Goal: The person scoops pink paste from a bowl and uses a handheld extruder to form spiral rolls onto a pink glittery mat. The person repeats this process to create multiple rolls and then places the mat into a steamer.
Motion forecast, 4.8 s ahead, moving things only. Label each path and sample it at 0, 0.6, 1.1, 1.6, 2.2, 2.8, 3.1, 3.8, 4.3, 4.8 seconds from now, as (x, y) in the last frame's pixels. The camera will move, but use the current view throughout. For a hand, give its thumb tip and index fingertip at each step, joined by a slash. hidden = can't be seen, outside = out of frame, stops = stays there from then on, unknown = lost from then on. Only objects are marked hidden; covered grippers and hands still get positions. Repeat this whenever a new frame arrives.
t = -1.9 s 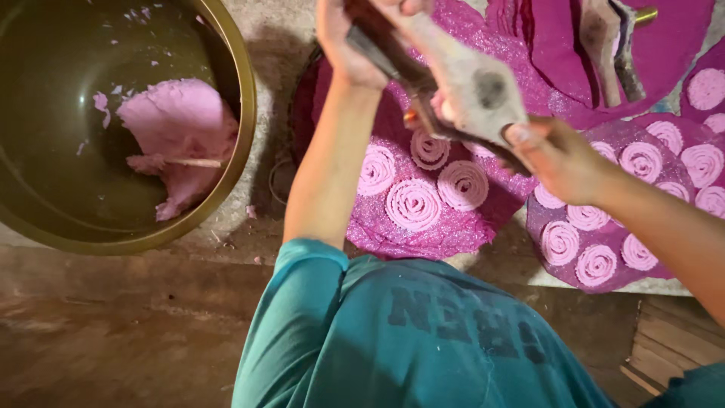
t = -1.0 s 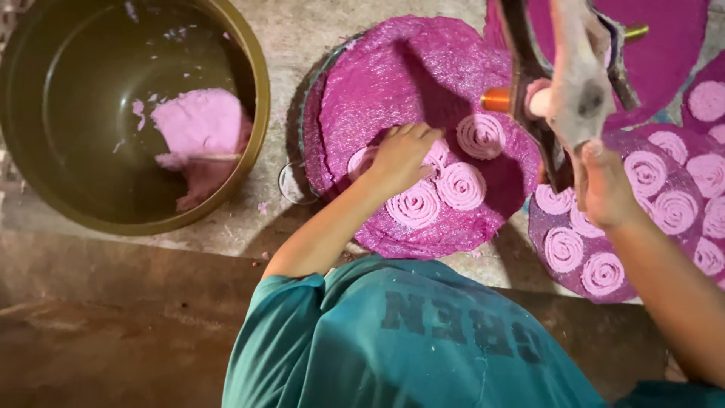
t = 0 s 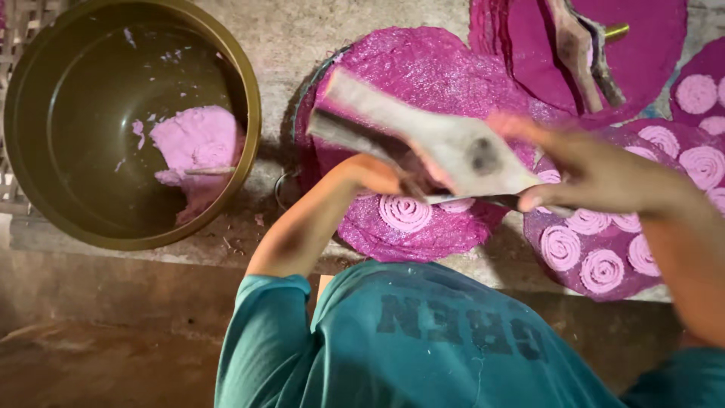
wooden dough press with brass nozzle: (459, 161) (463, 121) (439, 115) (438, 107) (433, 97) (482, 92) (502, 110) (557, 134) (613, 197) (606, 211)
left hand: (446, 208)/(464, 118) (353, 53)/(372, 56) (331, 49)/(351, 52) (323, 38)/(350, 41) (316, 26)/(345, 32) (370, 12)/(399, 22) (434, 104)/(453, 89) (422, 116)/(427, 107) (393, 127)/(411, 118) (325, 141)/(304, 126)
right hand: (518, 201)/(503, 132) (509, 130)/(503, 174) (481, 129)/(487, 162) (483, 123)/(492, 157) (476, 111)/(487, 150) (530, 109)/(534, 149) (548, 125)/(532, 162) (590, 181)/(534, 165) (638, 254)/(572, 209) (628, 261)/(553, 228)

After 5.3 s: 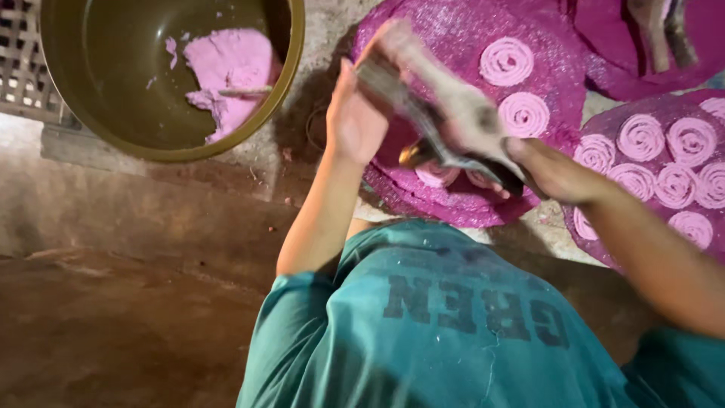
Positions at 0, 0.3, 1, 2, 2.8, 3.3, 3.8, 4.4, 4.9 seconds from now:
wooden dough press with brass nozzle: (462, 130) (431, 120) (432, 115) (429, 126) (420, 135) (448, 94) (429, 92) (468, 156) (493, 125)
left hand: (349, 74)/(375, 44) (310, 53)/(347, 68) (307, 50)/(341, 68) (316, 49)/(345, 69) (316, 59)/(341, 81) outside/(362, 13) outside/(319, 0) (383, 49)/(404, 74) (408, 28)/(445, 34)
right hand: (519, 142)/(486, 171) (467, 128)/(473, 156) (473, 120)/(486, 151) (472, 132)/(487, 168) (459, 142)/(469, 177) (491, 106)/(495, 153) (479, 109)/(486, 151) (509, 172)/(507, 209) (523, 145)/(515, 168)

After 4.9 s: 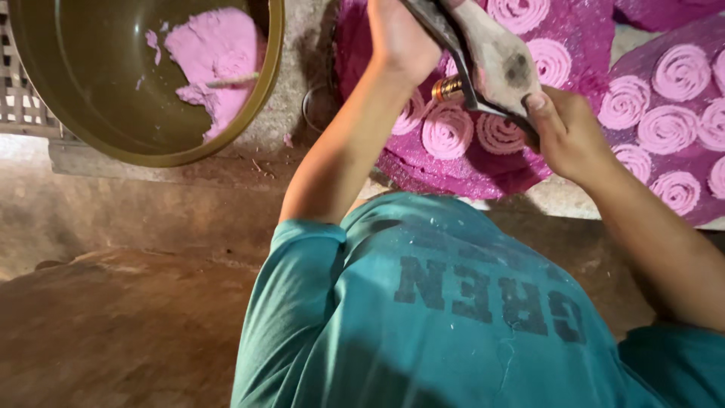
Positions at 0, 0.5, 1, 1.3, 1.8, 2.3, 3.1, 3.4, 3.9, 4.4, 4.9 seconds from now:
wooden dough press with brass nozzle: (496, 74) (489, 97) (522, 80) (536, 89) (569, 100) (409, 176) (75, 91) (47, 83) (54, 84) (57, 79) (97, 84)
wooden scooping stick: (232, 82) (232, 82) (232, 82) (232, 82) (232, 82) (232, 82) hidden hidden (233, 79) (236, 80) (132, 77)
left hand: outside (420, 104)/(436, 65) (420, 102)/(436, 77) (399, 101)/(426, 77) (393, 98)/(420, 79) (421, 214)/(436, 174) (76, 140)/(110, 117) (85, 99)/(65, 78) (79, 75)/(27, 55) (81, 81)/(33, 55) (149, 120)/(98, 74)
right hand: (531, 92)/(524, 121) (531, 119)/(517, 144) (549, 107)/(529, 128) (567, 132)/(521, 148) (600, 149)/(534, 145) (482, 214)/(516, 110) outside (202, 86)/(190, 57) (228, 86)/(225, 79) (215, 70)/(215, 66) (121, 65)/(97, 45)

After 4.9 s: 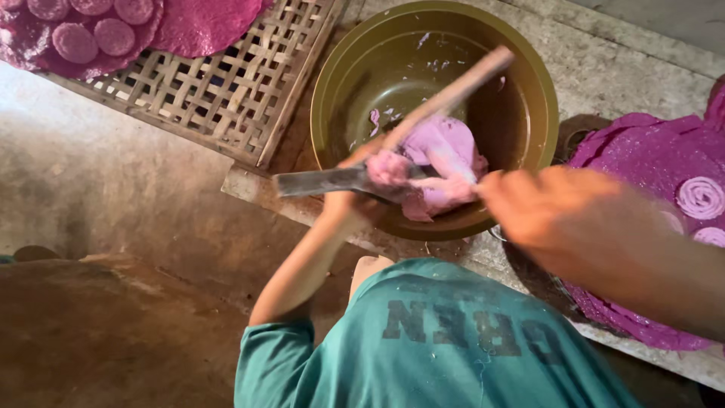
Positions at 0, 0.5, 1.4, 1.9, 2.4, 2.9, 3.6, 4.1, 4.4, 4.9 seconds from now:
wooden dough press with brass nozzle: (389, 164) (374, 158) (334, 92) (295, 52) (505, 231) (658, 327) outside outside (701, 273) (708, 261)
pink glittery mesh mat: (666, 227) (666, 227) (666, 227) (666, 227) (666, 227) (666, 227) (585, 223) (684, 246) stops
wooden scooping stick: (459, 187) (452, 186) (407, 170) (429, 148) (461, 171) (515, 209) stops
left hand: (409, 204)/(403, 161) (392, 173)/(380, 128) (353, 105)/(324, 79) (326, 74)/(314, 50) (492, 254)/(507, 222) (626, 354)/(666, 323) (520, 192)/(484, 155) (686, 187)/outside (658, 187)/(686, 176) (641, 151)/(671, 162)
right hand: (522, 206)/(503, 181) (532, 216)/(510, 176) (441, 191)/(427, 167) (449, 175)/(436, 157) (522, 235)/(544, 194) (708, 379)/outside outside/(721, 323) outside/(668, 328) outside/(681, 323) outside/(687, 315)

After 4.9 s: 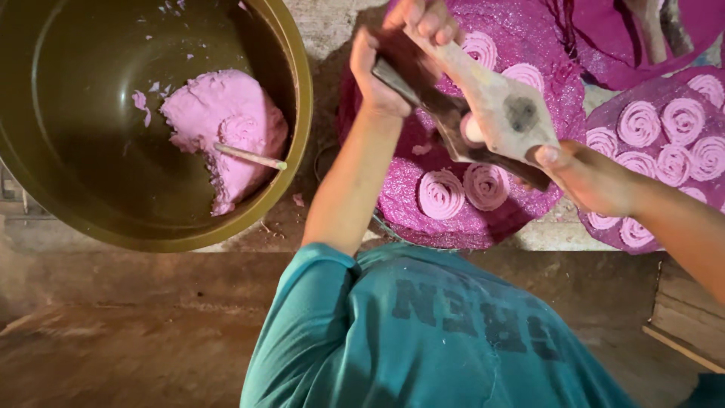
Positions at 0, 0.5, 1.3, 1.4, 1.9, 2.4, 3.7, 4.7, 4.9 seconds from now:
wooden dough press with brass nozzle: (495, 122) (507, 116) (529, 85) (545, 74) (563, 92) (484, 104) (505, 99) (471, 63) (437, 82)
left hand: (368, 27)/(411, 27) (375, 14)/(418, 18) (421, 140)/(419, 101) (420, 154)/(430, 119) (265, 99)/(275, 48) (371, 14)/(395, 18) (376, 13)/(410, 14) outside outside
right hand: (546, 145)/(523, 176) (553, 139)/(537, 175) (573, 131)/(517, 118) (591, 129)/(534, 103) (618, 149)/(557, 112) (530, 124)/(503, 146) (561, 121)/(542, 164) (513, 81)/(512, 125) (484, 106)/(480, 146)

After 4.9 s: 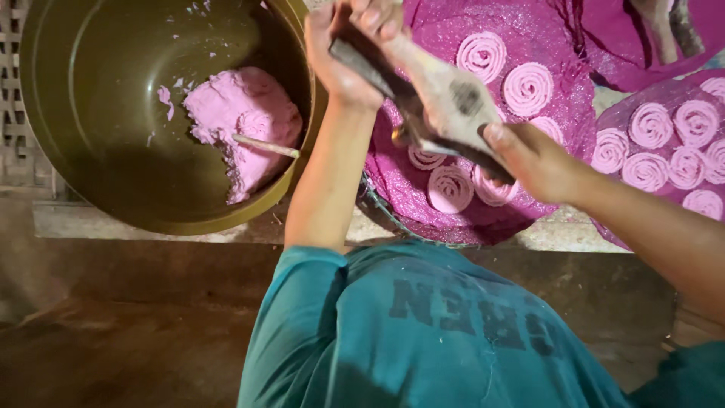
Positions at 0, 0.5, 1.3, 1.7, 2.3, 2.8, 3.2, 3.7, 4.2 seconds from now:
wooden dough press with brass nozzle: (450, 108) (563, 120) (621, 132) (550, 131) (476, 104) (515, 107) (485, 107) (469, 102) (481, 80)
small pink dough spiral: (427, 155) (427, 155) (472, 147) hidden hidden hidden hidden hidden hidden
left hand: (325, 5)/(354, 23) outside/(499, 13) (434, 150)/(452, 132) (376, 78)/(385, 17) (362, 22)/(390, 47) (384, 32)/(414, 55) (353, 23)/(385, 47) (339, 16)/(368, 38) outside/(387, 9)
right hand: (495, 132)/(490, 170) (611, 149)/(581, 184) (658, 191)/(581, 159) (599, 166)/(545, 175) (513, 111)/(517, 143) (556, 116)/(564, 155) (532, 117)/(538, 158) (517, 115)/(519, 148) (521, 94)/(525, 129)

